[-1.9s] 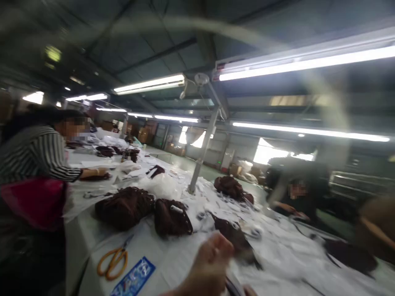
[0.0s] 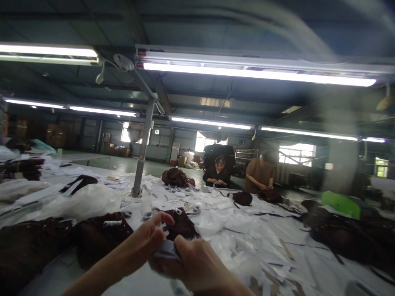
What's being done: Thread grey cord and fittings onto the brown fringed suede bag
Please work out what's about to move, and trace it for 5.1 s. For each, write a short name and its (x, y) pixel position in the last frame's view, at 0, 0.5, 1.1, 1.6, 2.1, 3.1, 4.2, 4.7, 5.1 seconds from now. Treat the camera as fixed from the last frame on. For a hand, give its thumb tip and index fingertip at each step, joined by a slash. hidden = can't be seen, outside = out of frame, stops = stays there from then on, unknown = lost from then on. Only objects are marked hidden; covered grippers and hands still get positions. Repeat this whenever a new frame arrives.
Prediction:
coil of grey-white cord: (165, 253) (172, 248) (158, 263) (152, 249) (135, 235) (173, 260) (185, 258) (187, 277) (187, 279)
left hand: (170, 224)/(173, 225) (171, 218)/(166, 230) (174, 252)/(174, 253) (150, 205)/(153, 214) (141, 206)/(133, 210) (182, 229)/(178, 235) (190, 224)/(187, 233) (192, 243)/(187, 247) (178, 243)/(177, 263)
right hand: (164, 257)/(170, 255) (164, 268)/(167, 267) (159, 288)/(161, 278) (158, 250)/(166, 251) (198, 294)/(198, 275) (175, 254)/(177, 253) (185, 255)/(188, 260) (188, 269)/(189, 271) (190, 269)/(189, 281)

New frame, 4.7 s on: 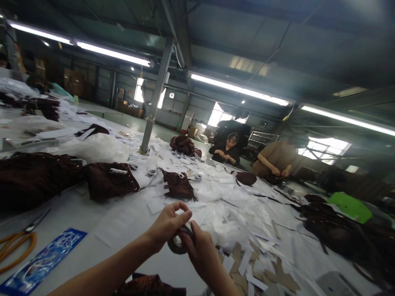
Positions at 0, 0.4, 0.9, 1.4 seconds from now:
coil of grey-white cord: (181, 238) (180, 238) (181, 252) (173, 255)
left hand: (192, 211)/(186, 212) (176, 206)/(173, 222) (181, 236)/(178, 246) (175, 240)/(169, 248)
right hand: (183, 231)/(184, 232) (186, 231)/(182, 239) (185, 249)/(188, 251) (179, 253)/(182, 249)

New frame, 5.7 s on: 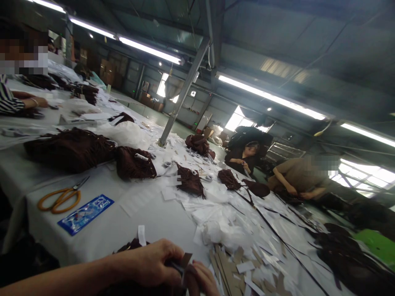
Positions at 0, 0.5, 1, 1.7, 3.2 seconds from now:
coil of grey-white cord: (184, 275) (184, 271) (176, 280) (173, 277) (170, 280)
left hand: (178, 282)/(189, 284) (190, 267)/(192, 273) (187, 248)/(176, 265) (188, 262)/(184, 278) (176, 264)/(172, 275)

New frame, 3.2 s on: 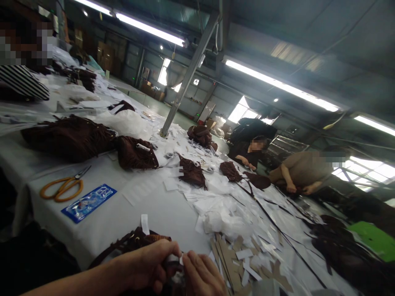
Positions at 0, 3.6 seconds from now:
coil of grey-white cord: (175, 270) (203, 265)
brown fringed suede bag with strap: (135, 251) (146, 265)
left hand: (180, 255)/(176, 264) (188, 256)/(179, 272)
right hand: (193, 267)/(182, 255) (187, 276)/(195, 269)

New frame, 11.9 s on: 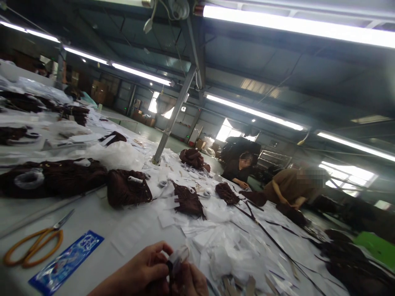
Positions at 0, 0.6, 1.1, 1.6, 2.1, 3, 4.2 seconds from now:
brown fringed suede bag with strap: (167, 286) (161, 279) (158, 280) (154, 277) (153, 271) (157, 270) (149, 283)
small clear plastic wrapper: (178, 258) (179, 236) (177, 239) (177, 231) (185, 222) hidden (162, 241)
left hand: (171, 269)/(175, 257) (174, 238)/(172, 247) (170, 245)/(170, 250) (170, 239)/(168, 252) (167, 243)/(166, 253) (163, 252)/(159, 262) (158, 263)/(160, 260)
right hand: (185, 260)/(175, 276) (174, 250)/(175, 248) (179, 240)/(174, 254) (174, 234)/(170, 250) (177, 230)/(173, 245) (172, 234)/(173, 237) (163, 253)/(160, 260)

